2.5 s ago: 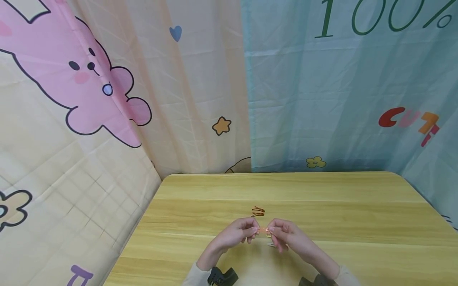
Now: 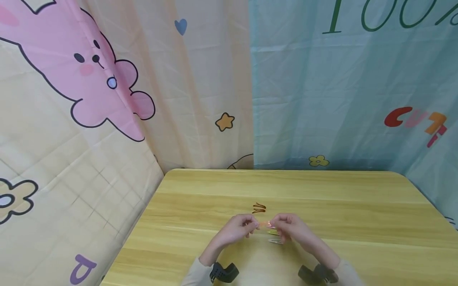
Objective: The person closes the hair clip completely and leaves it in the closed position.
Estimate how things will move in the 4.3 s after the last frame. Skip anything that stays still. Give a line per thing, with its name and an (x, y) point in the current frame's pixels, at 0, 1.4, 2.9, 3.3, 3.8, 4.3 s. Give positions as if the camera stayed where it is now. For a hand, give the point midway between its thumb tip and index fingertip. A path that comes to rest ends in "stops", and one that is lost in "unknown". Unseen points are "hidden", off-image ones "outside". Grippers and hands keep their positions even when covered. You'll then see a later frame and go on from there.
orange snap hair clip: (265, 225) (274, 221) stops
left hand: (257, 228) (252, 225) (249, 213) (251, 214) stops
right hand: (270, 226) (280, 223) (280, 215) (279, 217) (276, 219) (275, 220)

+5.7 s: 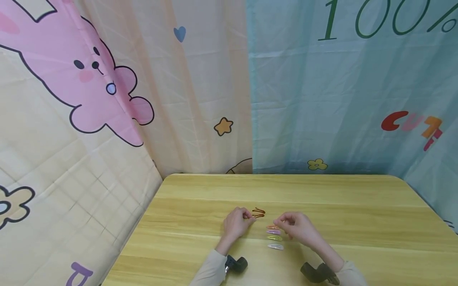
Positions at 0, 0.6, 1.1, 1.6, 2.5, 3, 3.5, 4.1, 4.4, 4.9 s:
dark red snap hair clip: (258, 215) (258, 218) (259, 217) (260, 222) (263, 227) stops
left hand: (252, 221) (251, 223) (252, 223) (253, 228) (256, 231) stops

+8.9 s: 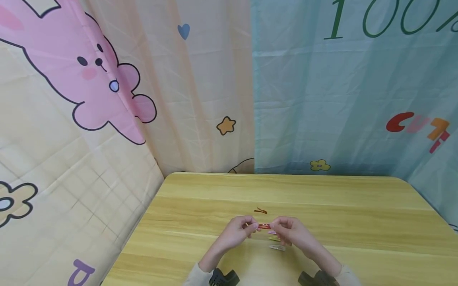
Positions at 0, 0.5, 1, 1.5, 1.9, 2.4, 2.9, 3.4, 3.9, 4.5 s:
dark red snap hair clip: (264, 226) (265, 225) (274, 219) stops
left hand: (258, 229) (257, 228) (254, 226) (253, 225) (255, 227) (256, 230) (253, 223) (255, 213) stops
right hand: (270, 230) (271, 227) (280, 221) (282, 223) (281, 224) (282, 224) (283, 222) (285, 221) (284, 224) (281, 228)

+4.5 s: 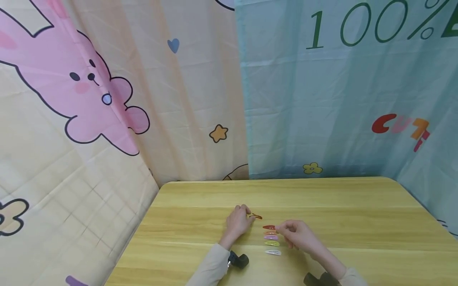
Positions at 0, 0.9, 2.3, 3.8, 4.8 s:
dark red snap hair clip: (256, 216) (256, 216) (256, 222) (260, 235) (262, 234)
left hand: (251, 217) (251, 218) (250, 228) (255, 240) (257, 236)
right hand: (275, 232) (274, 235) (269, 235) (265, 241) (265, 238)

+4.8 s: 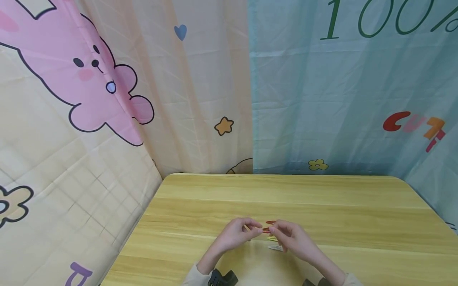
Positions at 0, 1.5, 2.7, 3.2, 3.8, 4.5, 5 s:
dark red snap hair clip: (266, 230) (266, 231) (266, 232) (266, 232) (265, 233) (266, 232) (271, 219)
right hand: (269, 234) (269, 236) (271, 238) (269, 237) (269, 236) (270, 234) (277, 221)

